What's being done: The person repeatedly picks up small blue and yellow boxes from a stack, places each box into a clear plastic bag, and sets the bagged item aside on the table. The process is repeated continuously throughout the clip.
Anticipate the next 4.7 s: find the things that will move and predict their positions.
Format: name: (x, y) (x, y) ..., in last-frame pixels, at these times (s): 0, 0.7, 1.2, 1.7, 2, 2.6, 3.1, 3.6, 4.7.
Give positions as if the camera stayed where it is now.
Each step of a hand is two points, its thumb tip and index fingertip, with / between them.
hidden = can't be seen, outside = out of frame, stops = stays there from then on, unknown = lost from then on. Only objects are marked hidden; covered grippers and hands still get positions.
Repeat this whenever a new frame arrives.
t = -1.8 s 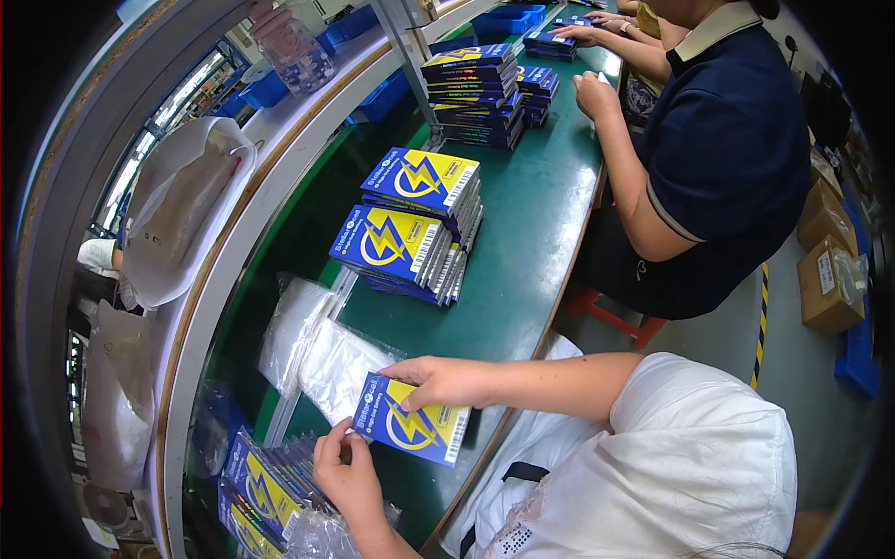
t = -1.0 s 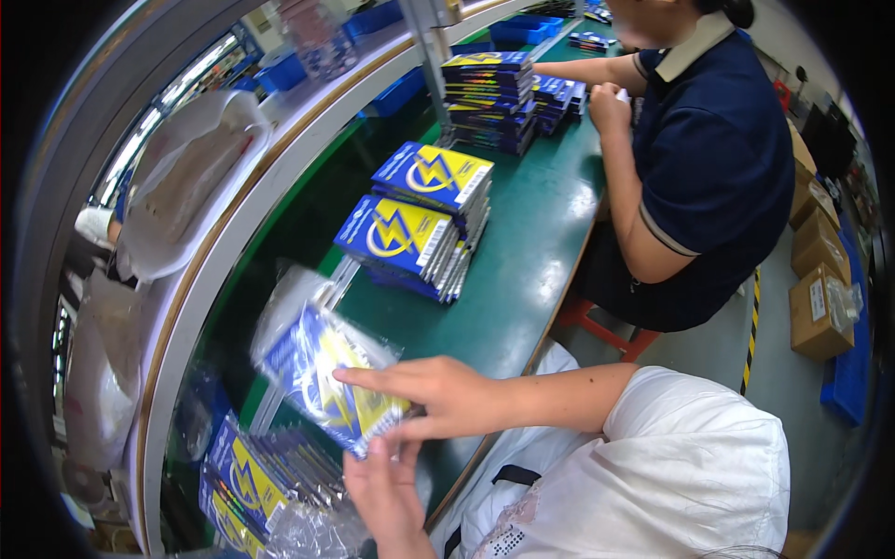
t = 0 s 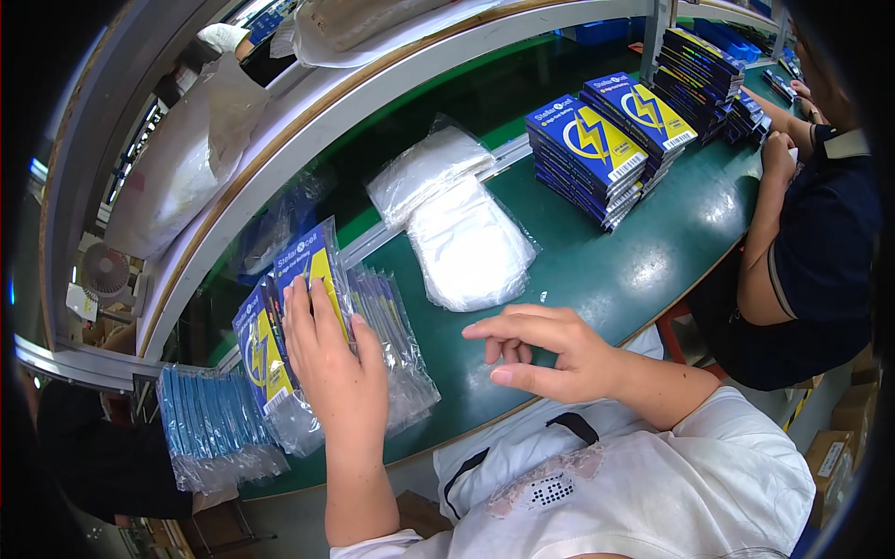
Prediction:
blue and yellow box: (313, 291) (315, 296) (291, 328) (277, 342) (276, 342) (268, 363) (263, 363) (256, 371) (268, 371)
clear plastic bag: (316, 302) (319, 310) (294, 343) (279, 356) (279, 356) (271, 377) (267, 377) (260, 384) (273, 385)
double stack of bagged boxes: (333, 356) (327, 348) (306, 375) (290, 386) (291, 384) (291, 394) stops
left hand: (353, 322)/(314, 286) (242, 369)/(284, 346) (212, 375)/(244, 342) (209, 382)/(242, 359) (204, 390)/(243, 374) (192, 380)/(227, 360) (290, 508)/(335, 465) (257, 438)/(314, 397) (226, 384)/(218, 384)
right hand: (498, 379)/(474, 335) (365, 267)/(385, 292) (294, 300)/(308, 323) (266, 306)/(276, 331) (260, 292)/(268, 305) (238, 283)/(270, 281) (258, 251)/(290, 272) (228, 288)/(270, 304) (301, 355)/(322, 321)

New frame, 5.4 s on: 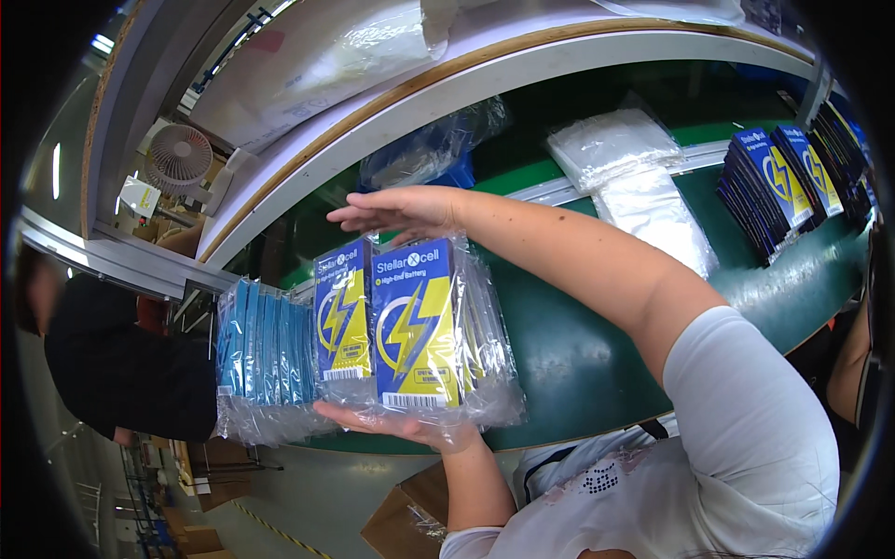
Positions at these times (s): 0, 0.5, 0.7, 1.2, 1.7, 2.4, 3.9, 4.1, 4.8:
blue and yellow box: (414, 326) (420, 308) (417, 306) (417, 281) (399, 280) (402, 288) stops
clear plastic bag: (414, 340) (419, 323) (417, 324) (417, 301) (403, 297) (408, 309) stops
double stack of bagged boxes: (413, 340) (416, 332) (412, 341) (412, 325) (409, 324) (447, 330) stops
blue and yellow box: (811, 168) (811, 168) (811, 168) (811, 168) (811, 168) (798, 154) (668, 313) (663, 301) (717, 201)
clear plastic bag: hidden hidden hidden hidden hidden hidden (633, 220) (640, 223) (711, 230)
left hand: (410, 438)/(326, 404) (399, 420)/(329, 393) (357, 476)/(304, 416) (301, 329)/(341, 305) (300, 319)/(338, 286) (638, 357)/(645, 326) (628, 270)/(630, 255) (644, 287)/(650, 273) (728, 353)/(733, 324)
right hand: (348, 194)/(337, 222) (345, 193)/(337, 243) (414, 146)/(398, 189) (477, 254)/(467, 264) (423, 227)/(396, 267) (791, 157)/(813, 135) (694, 296)/(674, 262) (687, 284)/(679, 275) (744, 284)/(756, 238)

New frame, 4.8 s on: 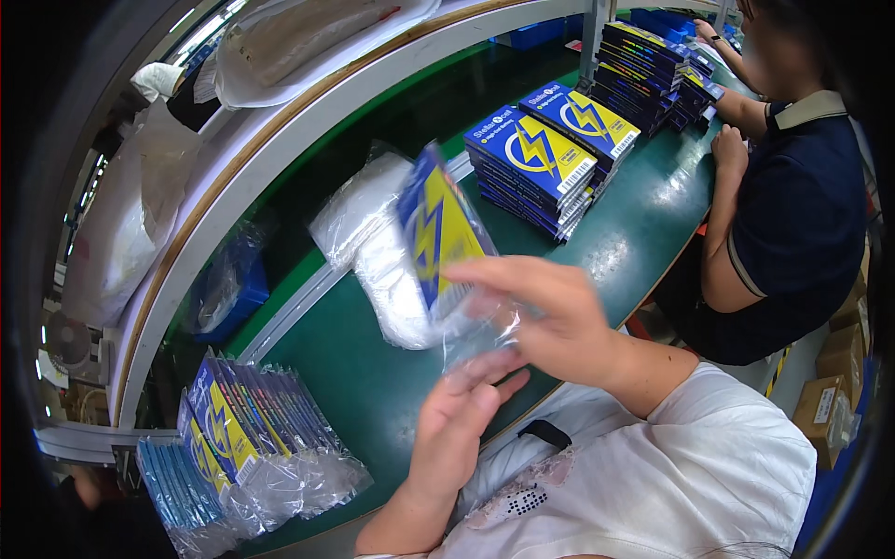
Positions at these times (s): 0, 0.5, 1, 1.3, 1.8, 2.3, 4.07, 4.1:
blue and yellow box: (439, 231) (365, 359) (321, 364) (321, 364) (321, 364) (321, 364) hidden hidden
clear plastic bag: (450, 259) (369, 374) (327, 375) (327, 375) (327, 375) (327, 375) hidden hidden
blue and yellow box: (531, 150) (531, 150) (522, 153) (496, 216) (499, 357) (493, 364) (321, 365) (320, 362)
clear plastic bag: hidden hidden (422, 277) (422, 277) (420, 272) (419, 274) (331, 377) (330, 374)
left hand: (482, 388)/(504, 343) (368, 415)/(318, 369) (410, 350)/(417, 329) (414, 348)/(417, 325) (415, 333)/(414, 314) (420, 341)/(419, 328) (356, 407)/(314, 361) (357, 409)/(320, 363)
right hand: (482, 308)/(458, 264) (444, 445)/(408, 428) (519, 180)/(518, 132) (511, 264)/(509, 176) (510, 331)/(483, 324) (498, 346)/(464, 326) (540, 175)/(547, 112) (552, 145)/(561, 85)

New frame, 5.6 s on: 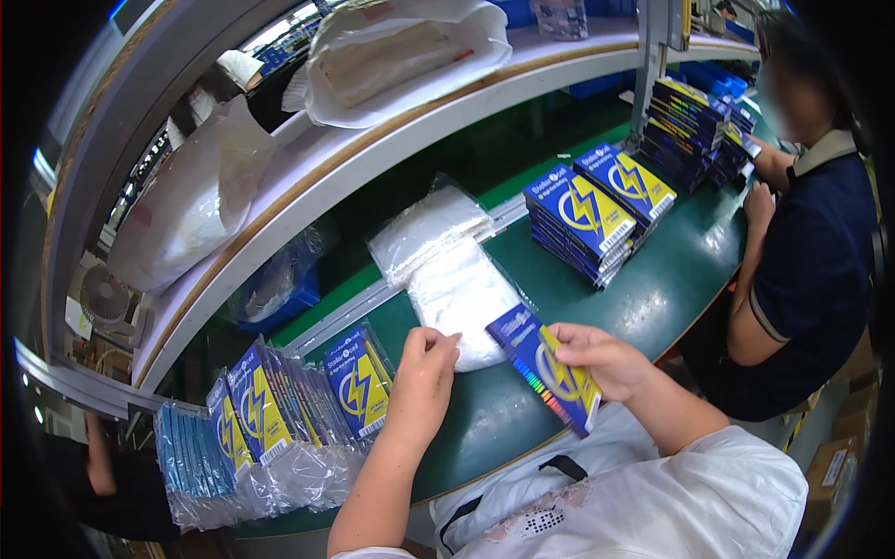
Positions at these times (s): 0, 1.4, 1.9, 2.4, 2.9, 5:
blue and yellow box: (545, 369) (476, 316) (491, 370) (361, 374) (365, 384) (365, 384)
clear plastic bag: (464, 303) (479, 319) (490, 383) (368, 387) (370, 396) (370, 396)
blue and yellow box: (579, 210) (579, 210) (579, 210) (580, 205) (558, 301) (516, 364)
clear plastic bag: hidden hidden hidden (473, 304) (471, 303) (515, 374)
left hand: (458, 356)/(456, 341) (470, 389)/(488, 367) (453, 411)/(453, 362) (425, 393)/(390, 357) (464, 359)/(470, 343) (468, 409)/(456, 374)
right hand: (560, 347)/(535, 346) (508, 383)/(506, 306) (475, 478)/(445, 457) (559, 218)/(574, 171) (551, 295)/(547, 259) (474, 473)/(447, 462)

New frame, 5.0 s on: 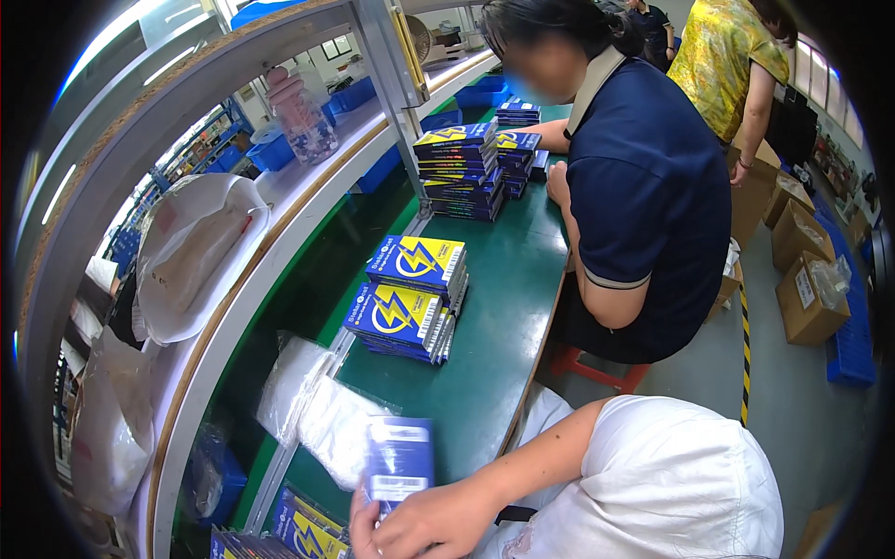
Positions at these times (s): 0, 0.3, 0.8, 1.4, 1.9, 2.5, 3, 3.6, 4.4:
blue and yellow box: (400, 465) (309, 528) (300, 536) (300, 536) (300, 536) (300, 536) (300, 536) hidden hidden
clear plastic bag: (400, 475) (318, 537) (308, 544) (308, 544) (308, 544) (308, 544) (308, 544) hidden hidden
blue and yellow box: (393, 312) (393, 312) (390, 298) (413, 492) (413, 471) (363, 483) (405, 469) (296, 532) (295, 538)
clear plastic bag: hidden hidden (346, 428) (347, 430) (345, 433) (319, 472) (404, 478) (306, 540) (304, 546)
blue and yellow box: hidden hidden hidden (389, 313) (389, 313) (389, 313) (389, 313) (389, 313) (382, 368)
left hand: (385, 517)/(364, 495) (330, 534)/(293, 521) (368, 485)/(363, 469) (353, 472)/(349, 463) (353, 480)/(349, 475) (340, 491)/(336, 474) (376, 487)/(400, 461) (327, 543)/(293, 529) (370, 480)/(352, 457)
right hand: outside (385, 458)/(362, 446) (397, 327)/(383, 284) (399, 469)/(378, 466) (400, 457)/(385, 441) (395, 488)/(387, 467) (414, 487)/(384, 492) (361, 390)/(351, 375) (381, 391)/(370, 345)

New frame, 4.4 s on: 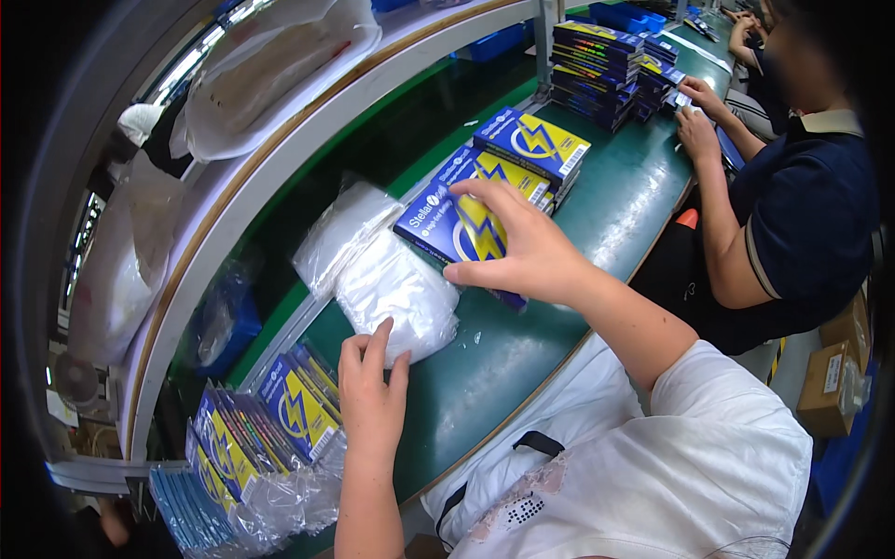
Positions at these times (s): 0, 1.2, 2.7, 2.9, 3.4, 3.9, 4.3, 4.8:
blue and yellow box: (464, 235) (461, 357) (294, 394) (291, 405) (303, 414) stops
clear plastic bag: (397, 296) (412, 311) (303, 405) (300, 416) (311, 423) stops
blue and yellow box: (531, 141) (531, 141) (531, 141) (531, 141) (531, 141) (531, 141) (528, 139) (495, 285)
left hand: (402, 360)/(391, 329) (424, 377)/(408, 354) (362, 449)/(313, 415) (383, 479)/(400, 462) (313, 436)/(374, 424) (335, 463)/(400, 450) (415, 378)/(410, 347) (390, 350)/(389, 330)
right hand: (457, 260)/(457, 205) (462, 343)/(471, 336) (324, 381)/(311, 351) (259, 346)/(272, 321) (264, 351)/(292, 351) (316, 389)/(323, 349) (496, 156)/(519, 108) (473, 251)/(459, 262)

